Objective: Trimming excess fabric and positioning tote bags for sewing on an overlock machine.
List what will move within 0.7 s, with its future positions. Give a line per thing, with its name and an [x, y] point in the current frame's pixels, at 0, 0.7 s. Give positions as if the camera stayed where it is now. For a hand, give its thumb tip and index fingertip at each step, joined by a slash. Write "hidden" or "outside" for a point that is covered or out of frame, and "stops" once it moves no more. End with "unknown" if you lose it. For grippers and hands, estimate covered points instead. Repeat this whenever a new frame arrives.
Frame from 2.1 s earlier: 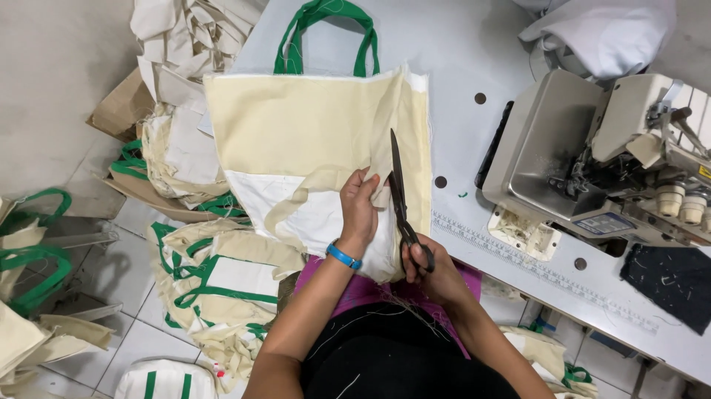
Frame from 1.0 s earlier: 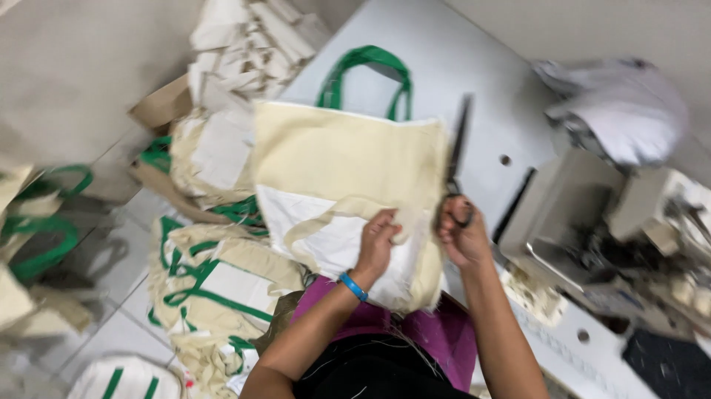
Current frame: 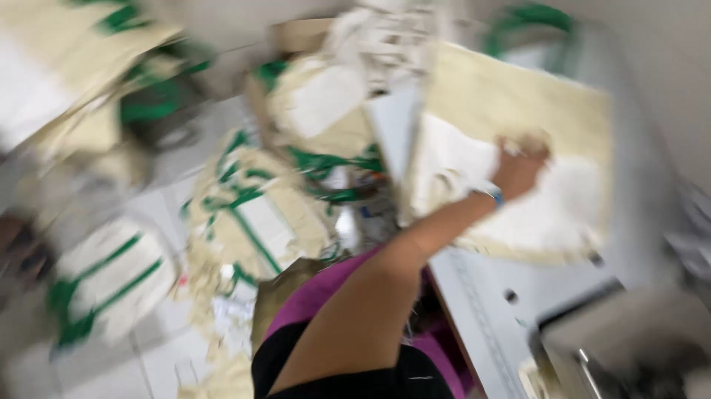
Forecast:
cream and white tote bag with green handles: [513, 153] [533, 146]
long cream fabric strip: [513, 150] [465, 213]
left hand: [535, 169]/[549, 150] [448, 291]/[453, 273]

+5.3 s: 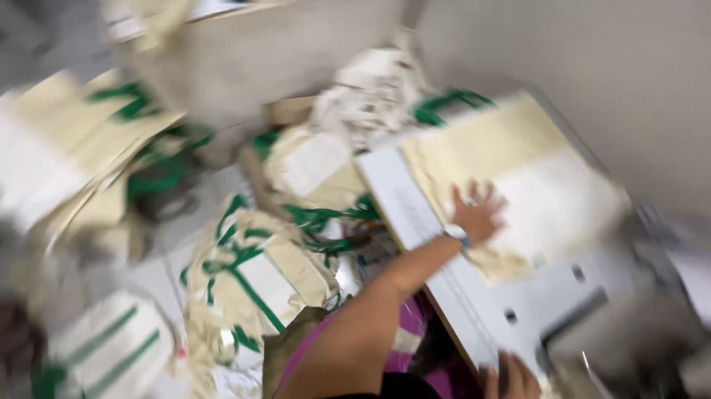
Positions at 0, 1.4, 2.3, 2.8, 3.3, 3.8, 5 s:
cream and white tote bag with green handles: [511, 183] [439, 249] [462, 258] [466, 273] [494, 321] [503, 335] [494, 336]
left hand: [506, 229]/[509, 206] [445, 247]/[449, 219] [483, 343]/[467, 334] [490, 323]/[501, 308] [558, 358]/[565, 345] [619, 343]/[614, 343] outside
right hand: [476, 368]/[495, 349] [485, 341]/[518, 334] [539, 367]/[513, 346] [508, 342]/[505, 331] [537, 375]/[527, 365] [552, 392]/[540, 393] outside

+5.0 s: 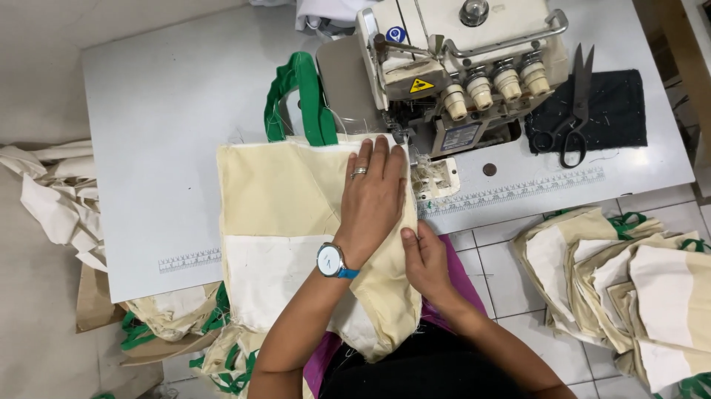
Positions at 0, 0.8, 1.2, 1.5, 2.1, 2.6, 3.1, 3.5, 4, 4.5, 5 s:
cream and white tote bag with green handles: [317, 235] [320, 235] [318, 229] [327, 222] [330, 213] [321, 193] [323, 191] [305, 170] [305, 160] [293, 140] [299, 132]
left hand: [400, 182]/[397, 146] [403, 172]/[392, 148] [380, 173]/[387, 141] [378, 151]/[381, 119] [387, 179]/[389, 154] [376, 145]/[380, 115] [271, 227]/[247, 223] [276, 175]/[248, 149] [396, 199]/[395, 178] [390, 167]/[399, 161] [397, 208]/[406, 197]
right hand: [412, 231]/[403, 237] [420, 221]/[410, 224] [417, 211]/[408, 212] [421, 187]/[413, 187] [409, 192]/[397, 205] [403, 179]/[396, 182] [424, 238]/[419, 246] [408, 238]/[403, 239] [421, 213]/[412, 219] [418, 191]/[405, 191] [417, 196]/[423, 177]

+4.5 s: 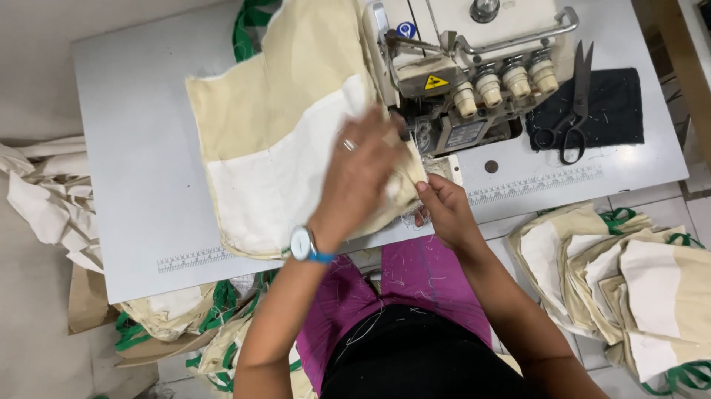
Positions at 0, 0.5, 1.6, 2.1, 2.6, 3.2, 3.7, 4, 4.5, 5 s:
cream and white tote bag with green handles: [298, 133] [303, 125] [268, 111] [259, 141] [253, 138] [282, 218] [324, 233] [326, 230] [329, 224] [324, 208]
left hand: [399, 160]/[407, 155] [403, 202]/[412, 191] [374, 138]/[383, 120] [367, 143]/[353, 101] [343, 124]/[364, 122] [349, 127]/[362, 135] [386, 154]/[382, 125] [387, 153]/[391, 122] [393, 198]/[396, 184] [377, 166]/[385, 153]
right hand: [422, 186]/[409, 185] [422, 190]/[428, 171] [442, 186]/[442, 177] [333, 215]/[341, 201] [316, 198]/[317, 187] [359, 240]/[343, 222] [430, 231]/[416, 224] [429, 221]/[414, 221] [428, 217]/[414, 222] [424, 194]/[410, 203]

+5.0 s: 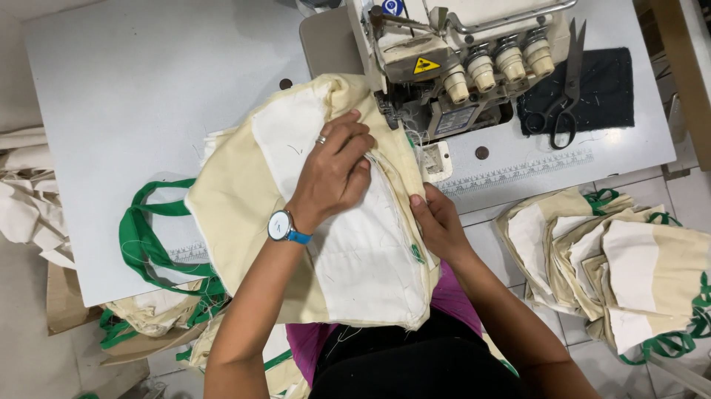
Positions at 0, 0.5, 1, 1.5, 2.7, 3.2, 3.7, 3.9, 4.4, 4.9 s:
cream and white tote bag with green handles: [311, 205] [304, 181] [298, 177] [298, 166] [289, 139] [284, 132] [272, 101] [259, 82] [238, 120] [232, 162]
large black scissors: [567, 100] [567, 100] [567, 100] [567, 100] [567, 100] [567, 100] [567, 100] [567, 100] [567, 102] [574, 130]
left hand: [367, 160]/[375, 145] [355, 123]/[363, 111] [406, 212]/[404, 201] [394, 212]/[390, 189] [384, 227]/[383, 207] [384, 204]/[401, 183] [366, 167]/[389, 146] [355, 143]/[378, 123] [346, 122]/[353, 91] [274, 85]/[253, 94]
right hand: [416, 187]/[402, 197] [408, 164]/[392, 175] [419, 201]/[406, 207] [417, 199]/[410, 212] [409, 199]/[406, 205] [413, 178]/[407, 188] [407, 171]/[404, 177] [427, 172]/[426, 176] [538, 132]/[562, 133] [560, 163]/[554, 157]

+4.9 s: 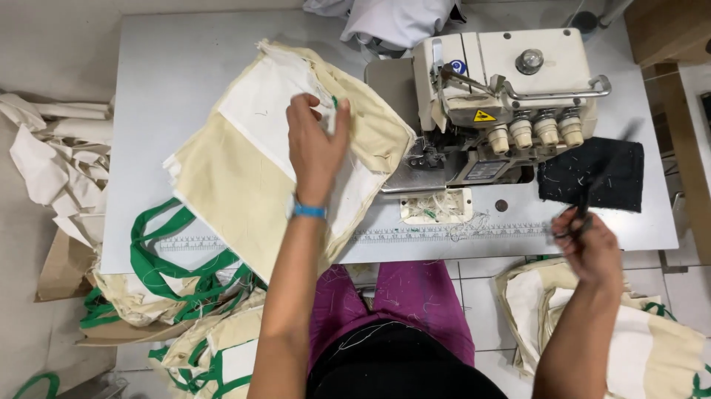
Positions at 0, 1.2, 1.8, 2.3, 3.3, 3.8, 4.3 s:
cream and white tote bag with green handles: [289, 161] [295, 180] [277, 210] [260, 227] [274, 257] [288, 256] [272, 250]
large black scissors: [589, 197] [416, 203] [585, 200] [576, 177] stops
left hand: [343, 103]/[320, 108] [308, 159]/[317, 175] [372, 191]/[346, 198] [308, 230]/[310, 220] [356, 319]/[351, 318] [328, 213]/[320, 228] [236, 277]/[236, 253]
right hand: [572, 225]/[567, 218] [437, 235]/[417, 252] [553, 218]/[560, 239] [495, 216]/[492, 210] [391, 263]/[389, 273] [417, 262]/[397, 268] [441, 218]/[429, 226]

